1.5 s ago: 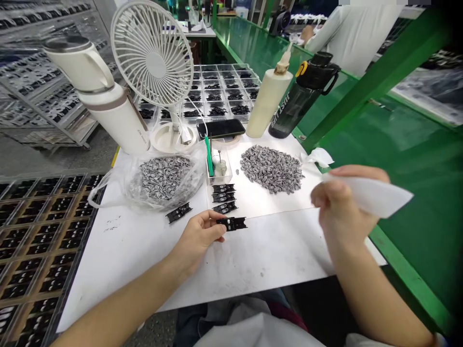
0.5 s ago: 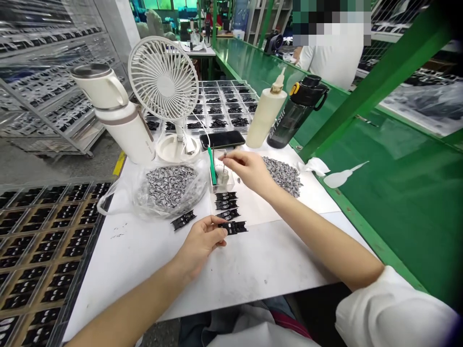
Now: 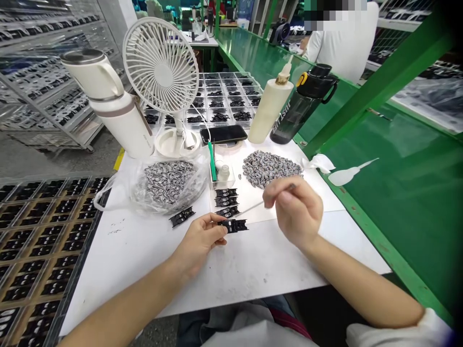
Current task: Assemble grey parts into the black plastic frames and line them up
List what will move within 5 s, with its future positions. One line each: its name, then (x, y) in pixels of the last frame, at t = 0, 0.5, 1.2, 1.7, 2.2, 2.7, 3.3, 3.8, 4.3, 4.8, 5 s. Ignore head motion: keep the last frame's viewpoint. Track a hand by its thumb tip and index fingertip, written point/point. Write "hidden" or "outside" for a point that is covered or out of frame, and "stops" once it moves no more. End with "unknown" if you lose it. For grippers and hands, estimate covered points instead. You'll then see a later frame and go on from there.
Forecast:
thin metal applicator rod: (257, 204) (257, 216) (244, 161) (228, 163) stops
black plastic frame: (233, 226) (233, 226) (234, 227) (245, 235) (251, 239) (253, 244) (254, 252) (255, 261) (253, 263) (255, 267) (255, 269)
small grey plastic part: hidden hidden hidden hidden hidden hidden (247, 245) (252, 255) (251, 260) (251, 265) (252, 268)
left hand: (228, 227)/(226, 221) (230, 227)/(228, 222) (229, 228)/(227, 223) (242, 241)/(239, 232) (244, 244)/(240, 233) (234, 251)/(247, 252) (235, 256)/(247, 254) (237, 260)/(249, 259) (236, 266)/(247, 264) (237, 265)/(249, 265) (238, 268)/(249, 269)
right hand: (280, 189)/(274, 189) (266, 210)/(259, 212) (257, 153)/(250, 152) (183, 174)/(180, 176) (176, 172)/(172, 174) (246, 208)/(235, 192) (259, 244)/(251, 245) (261, 257)/(255, 254) (261, 255)/(252, 260) (261, 262)/(253, 264) (261, 264)/(252, 267)

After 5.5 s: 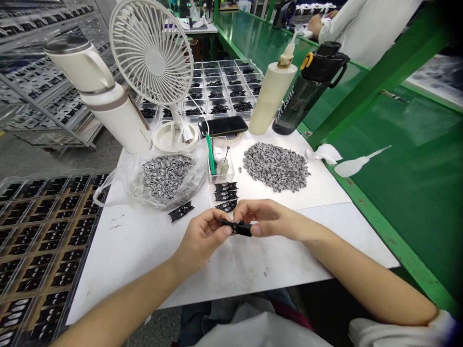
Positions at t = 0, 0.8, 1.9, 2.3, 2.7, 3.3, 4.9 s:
left hand: (232, 227)/(230, 224) (228, 221)/(230, 221) (228, 224)/(230, 222) (230, 235)/(224, 231) (232, 243)/(228, 238) (229, 228)/(228, 228) (228, 222)/(225, 226)
right hand: (250, 231)/(238, 222) (241, 218)/(235, 220) (239, 219)/(233, 219) (245, 227)/(236, 227) (250, 235)/(238, 227) (242, 221)/(237, 222) unknown

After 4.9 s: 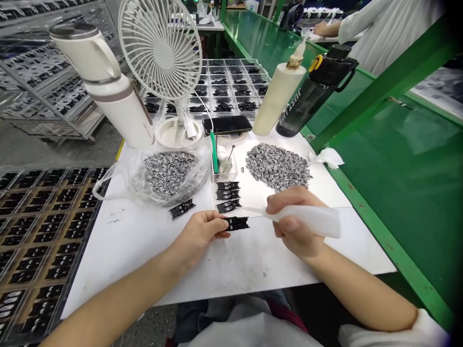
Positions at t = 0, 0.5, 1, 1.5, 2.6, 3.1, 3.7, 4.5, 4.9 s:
small translucent squeeze bottle: hidden (289, 231) (287, 231) (287, 231) (288, 232) (368, 164) (355, 179) stops
black plastic frame: (234, 223) (236, 224) (236, 225) (236, 225) (237, 226) (242, 232) (249, 239) (248, 238) (245, 231)
small grey plastic part: hidden hidden hidden hidden hidden (243, 228) (249, 236) (249, 233) hidden
left hand: (231, 221)/(228, 224) (232, 222)/(228, 225) (233, 222)/(229, 225) (235, 222)/(229, 226) (235, 223)/(229, 227) (235, 237)/(234, 234) (237, 247)/(242, 243) (247, 245)/(242, 237) (239, 230)/(241, 230)

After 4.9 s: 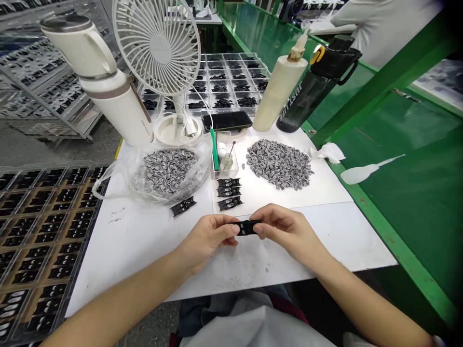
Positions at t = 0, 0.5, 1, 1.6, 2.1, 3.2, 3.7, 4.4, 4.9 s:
thin metal applicator rod: (231, 152) (231, 152) (228, 152) (268, 184) (255, 141) (229, 155) stops
black plastic frame: (247, 227) (240, 223) (234, 220) (235, 219) (240, 221) (247, 232) (249, 229) (239, 215) (253, 235)
small grey plastic part: hidden hidden hidden hidden hidden (246, 239) (246, 237) (250, 233) (253, 230)
left hand: (241, 227)/(242, 227) (236, 221)/(236, 221) (231, 218)/(227, 219) (229, 217)/(229, 220) (236, 221)/(235, 221) (233, 239)/(245, 242) (236, 242)/(244, 240) (235, 216)/(242, 215) (247, 244)/(246, 236)
right hand: (253, 225)/(251, 220) (249, 212)/(243, 206) (229, 140)/(224, 142) (289, 163)/(269, 171) (271, 124)/(257, 132) (263, 239)/(251, 242) (258, 235)/(244, 229) (244, 206)/(236, 207) (269, 244)/(251, 224)

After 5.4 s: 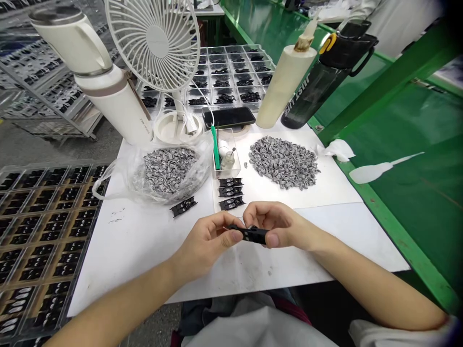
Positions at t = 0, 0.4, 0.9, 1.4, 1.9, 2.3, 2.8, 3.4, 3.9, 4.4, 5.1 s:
thin metal applicator rod: (231, 154) (231, 154) (231, 154) (231, 154) (231, 154) (241, 146) (259, 130) (256, 201) (263, 197) (252, 143) (228, 150)
black plastic frame: (250, 234) (247, 232) (250, 235) (241, 228) (234, 219) (234, 219) (235, 220) (237, 222) stops
left hand: (244, 232)/(243, 230) (243, 232)/(243, 228) (243, 236)/(244, 231) (236, 227)/(229, 229) (228, 217)/(226, 222) (227, 215)/(225, 222) (229, 217)/(227, 224) (230, 218)/(227, 224) (231, 218)/(228, 224) (232, 218)/(229, 223) (235, 227)/(231, 227)
right hand: (267, 244)/(250, 228) (266, 240)/(248, 227) (268, 242)/(251, 230) (252, 223)/(241, 212) (242, 163)/(242, 141) (228, 152)/(222, 141) (268, 125)/(257, 130) (270, 183)/(262, 194) (278, 180)/(267, 192) (264, 125)/(250, 136) (251, 217)/(250, 215)

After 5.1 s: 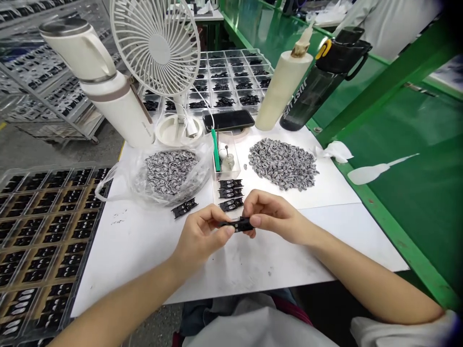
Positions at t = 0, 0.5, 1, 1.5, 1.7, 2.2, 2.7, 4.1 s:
black plastic frame: (239, 225) (247, 233) (242, 223) (234, 215) (235, 214) hidden hidden hidden
black plastic frame: (184, 208) (184, 208) (184, 208) (192, 204) (194, 207) (237, 220) (234, 211) (236, 222)
small grey plastic part: hidden (248, 235) (242, 226) (234, 217) (235, 217) hidden hidden hidden
left hand: (235, 228)/(231, 227) (238, 246)/(242, 226) (231, 233)/(229, 225) (189, 209)/(190, 200) (190, 211)/(194, 202) (237, 229)/(243, 208) (234, 216)/(231, 199) (245, 239)/(237, 204)
right hand: (250, 218)/(250, 215) (261, 235)/(263, 224) (256, 225)/(249, 218) (244, 221)/(237, 209) (253, 179)/(248, 178) (255, 172)/(256, 172) (248, 220)/(233, 222) (242, 219)/(242, 220)

